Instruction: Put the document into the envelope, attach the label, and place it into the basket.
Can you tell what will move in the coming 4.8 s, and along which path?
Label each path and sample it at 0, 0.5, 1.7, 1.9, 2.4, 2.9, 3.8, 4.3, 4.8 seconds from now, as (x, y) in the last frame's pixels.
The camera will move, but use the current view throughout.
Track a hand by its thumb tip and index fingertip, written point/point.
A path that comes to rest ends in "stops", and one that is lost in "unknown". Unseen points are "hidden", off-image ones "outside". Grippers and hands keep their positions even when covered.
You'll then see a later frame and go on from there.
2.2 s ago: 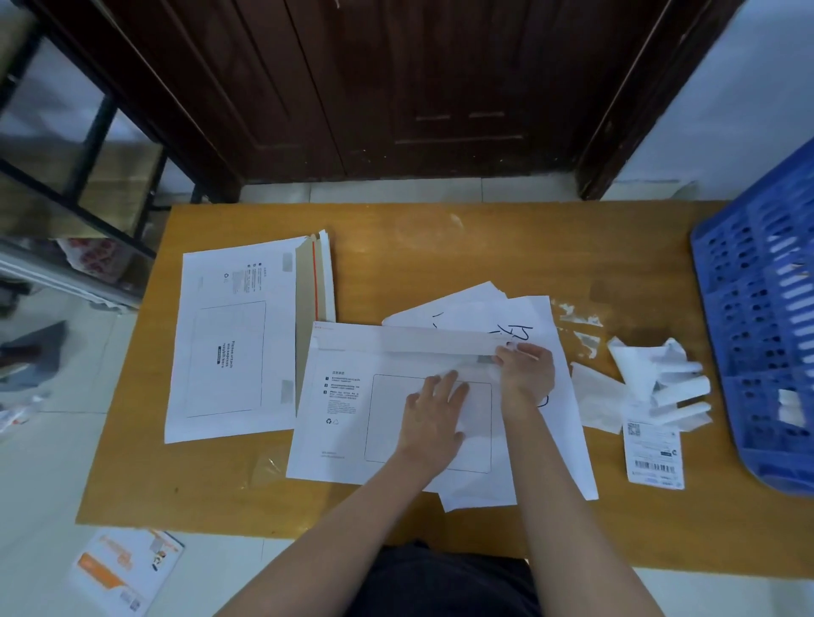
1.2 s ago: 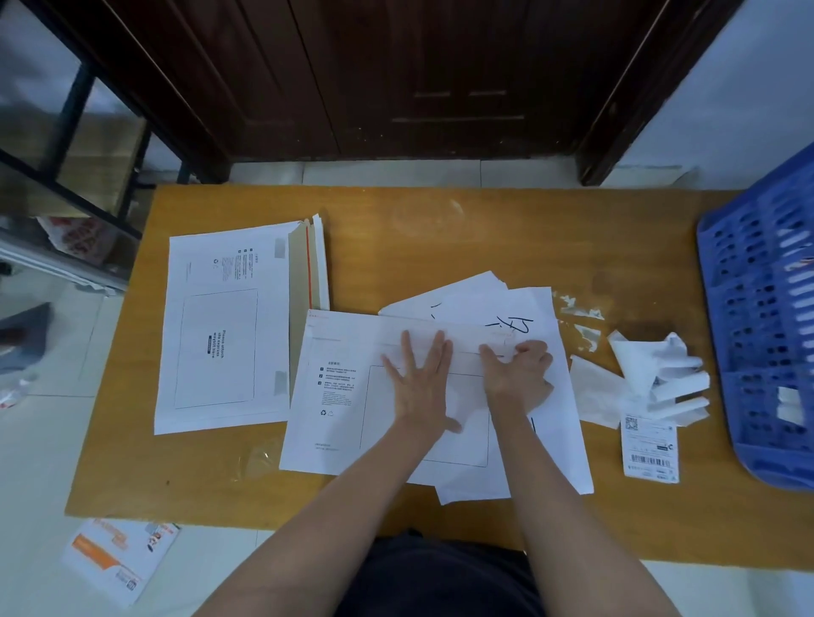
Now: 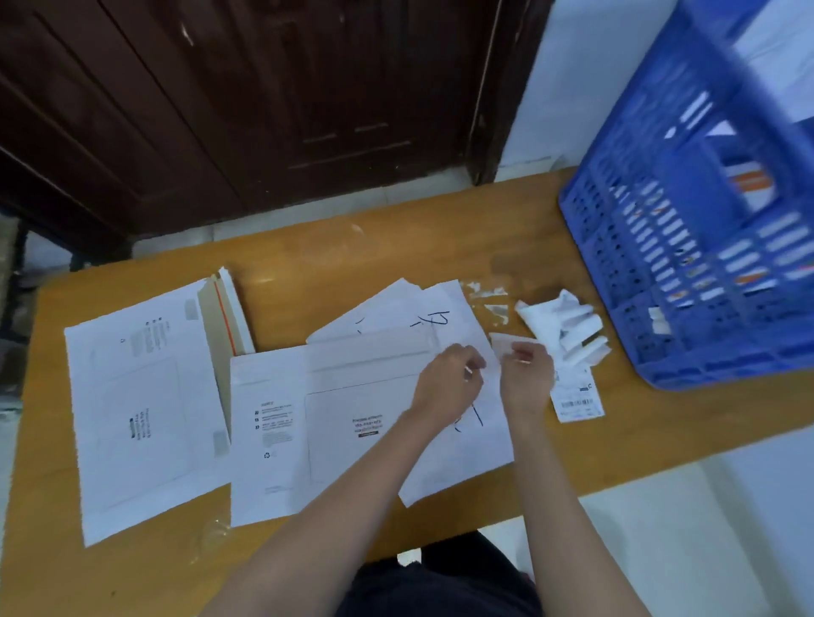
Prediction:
curled shipping label: (543, 321) (543, 321) (555, 334) (554, 344) (494, 330) (349, 340) (300, 371) (289, 368) (293, 370)
left hand: (474, 371)/(483, 365) (545, 396)/(553, 378) (537, 339)/(539, 338) (541, 333)/(533, 347) (487, 345)/(497, 327) (328, 361)/(330, 343) (264, 387)/(266, 369) (267, 375)/(275, 369) (282, 370)/(284, 370)
right hand: (511, 361)/(514, 349) (554, 411)/(580, 394) (565, 351)/(575, 325) (586, 347)/(582, 342) (506, 323)/(520, 343) (358, 316)/(372, 342) (336, 373)/(312, 358) (291, 370)/(285, 363) (298, 372)/(288, 372)

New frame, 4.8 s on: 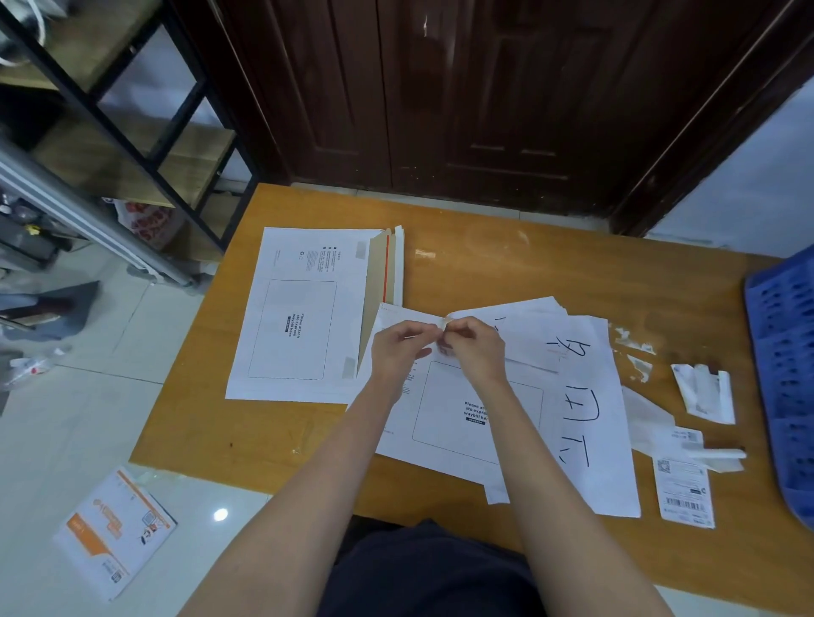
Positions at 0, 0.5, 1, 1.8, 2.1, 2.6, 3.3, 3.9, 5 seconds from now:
curled shipping label: (440, 333) (438, 334) (439, 335) (437, 340) (436, 339) (434, 343) (439, 353) (439, 349) (443, 354)
left hand: (439, 329)/(438, 330) (435, 326)/(437, 328) (431, 333)/(441, 337) (438, 325)/(433, 336) (428, 329)/(433, 336) (421, 336)/(418, 344) (430, 330)/(430, 338) stops

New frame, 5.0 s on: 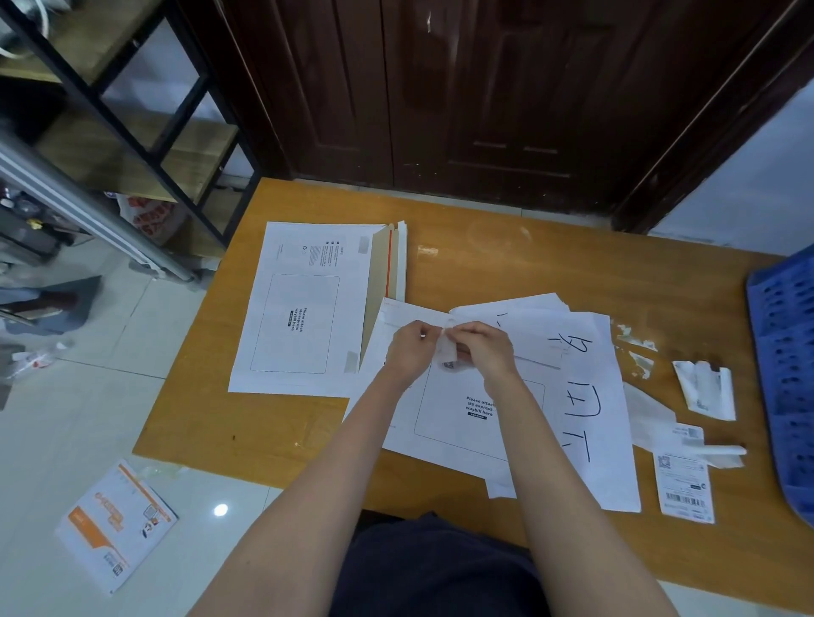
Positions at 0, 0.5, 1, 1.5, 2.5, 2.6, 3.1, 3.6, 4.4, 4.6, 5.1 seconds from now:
curled shipping label: (445, 349) (448, 351) (445, 355) (448, 353) (435, 330) (433, 330) (431, 343) (427, 346) (425, 355) stops
translucent label backing paper: hidden hidden hidden hidden hidden hidden hidden (410, 342) (395, 347) (392, 347) (380, 349)
left hand: (433, 324)/(434, 334) (443, 325)/(439, 334) (427, 337)/(430, 348) (434, 330)/(431, 338) (423, 306)/(436, 333) (420, 310)/(436, 337) (409, 323)/(422, 340) (402, 328)/(408, 338) (390, 333)/(389, 340) (385, 331)/(384, 337) (367, 334)/(365, 340)
right hand: (450, 335)/(451, 334) (451, 333)/(445, 330) (448, 348)/(446, 349) (453, 339)/(451, 349) (445, 318)/(438, 321) (446, 319)/(439, 322) (444, 326)/(437, 328) (441, 328)/(436, 332) (450, 338)/(445, 341) (453, 339)/(448, 341) (453, 344)/(449, 347)

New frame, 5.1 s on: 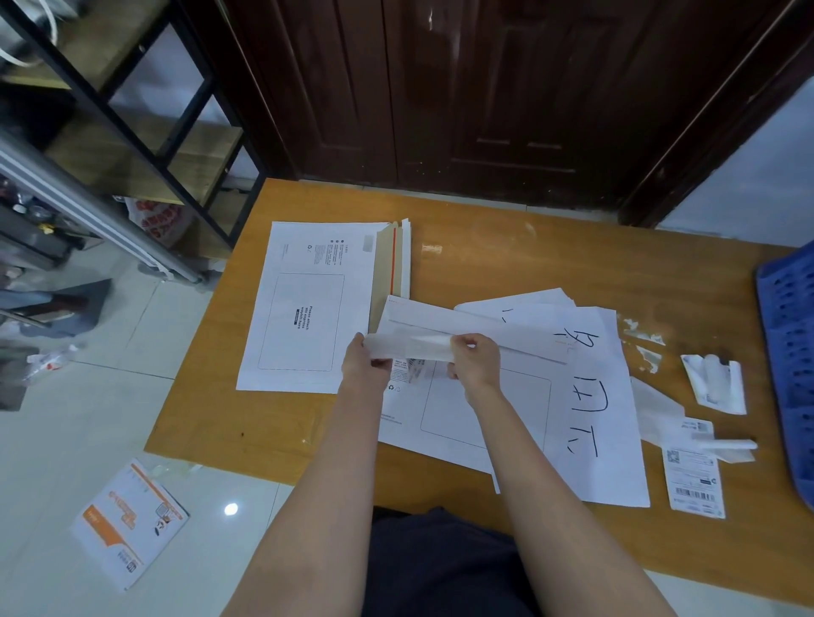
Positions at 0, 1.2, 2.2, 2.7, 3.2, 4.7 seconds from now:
curled shipping label: (426, 352) (434, 365) (437, 369) (440, 369) (441, 369) (491, 370)
translucent label backing paper: (385, 346) (371, 361) (367, 362) (367, 359) (365, 362) (310, 343)
left hand: (373, 331)/(371, 337) (351, 348)/(349, 355) (342, 349)/(344, 354) (341, 345)/(342, 351) (337, 347)/(339, 352) (282, 350)/(288, 344)
right hand: (458, 340)/(454, 344) (470, 358)/(464, 360) (475, 364)/(469, 365) (478, 365)/(472, 367) (480, 366)/(474, 367) (520, 368)/(516, 370)

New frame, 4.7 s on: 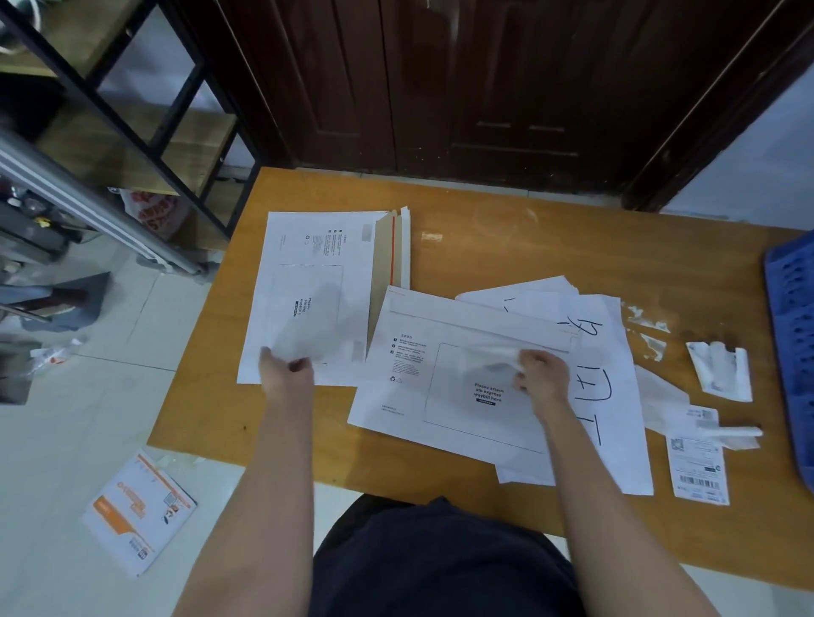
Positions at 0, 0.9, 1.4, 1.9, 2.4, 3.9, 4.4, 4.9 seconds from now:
curled shipping label: (493, 360) (470, 336) (466, 341) (461, 335) (474, 336) (510, 384) (512, 388) (503, 392)
translucent label backing paper: (309, 336) (312, 335) (371, 346) stops
left hand: (282, 344)/(287, 336) (280, 315)/(280, 334) (271, 346)/(309, 342) (399, 294)/(412, 317) (440, 302)/(446, 324) (494, 352)/(504, 359) (487, 364)/(498, 365) (486, 378)/(472, 367)
right hand: (522, 357)/(519, 360) (500, 333)/(501, 344) (493, 337)/(488, 346) (490, 321)/(487, 339) (500, 335)/(498, 332) (493, 415)/(505, 376) (541, 367)/(507, 373) (508, 398)/(507, 370)

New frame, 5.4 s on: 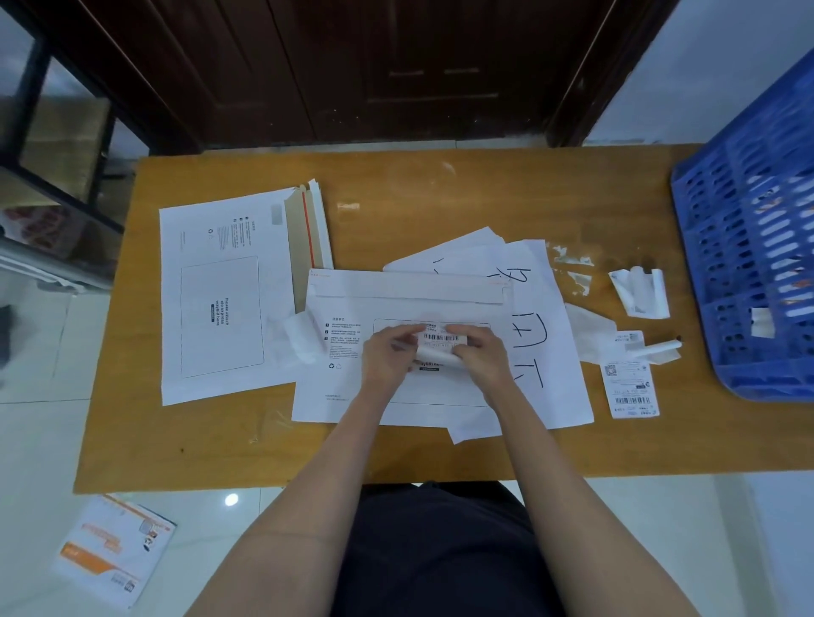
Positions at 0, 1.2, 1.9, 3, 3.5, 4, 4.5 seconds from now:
curled shipping label: (439, 346) (434, 344) (434, 345) (435, 352) (434, 355) (435, 361) (434, 363)
left hand: (407, 346)/(423, 328) (407, 342)/(422, 325) (408, 342)/(421, 324) (402, 363)/(418, 325) (407, 367)/(417, 323) (421, 382)/(419, 322) (426, 400)/(419, 323)
right hand: (459, 348)/(445, 328) (460, 347)/(445, 328) (463, 341)/(446, 326) (460, 357)/(456, 324) (448, 353)/(456, 324) (452, 376)/(459, 327) (455, 381)/(471, 342)

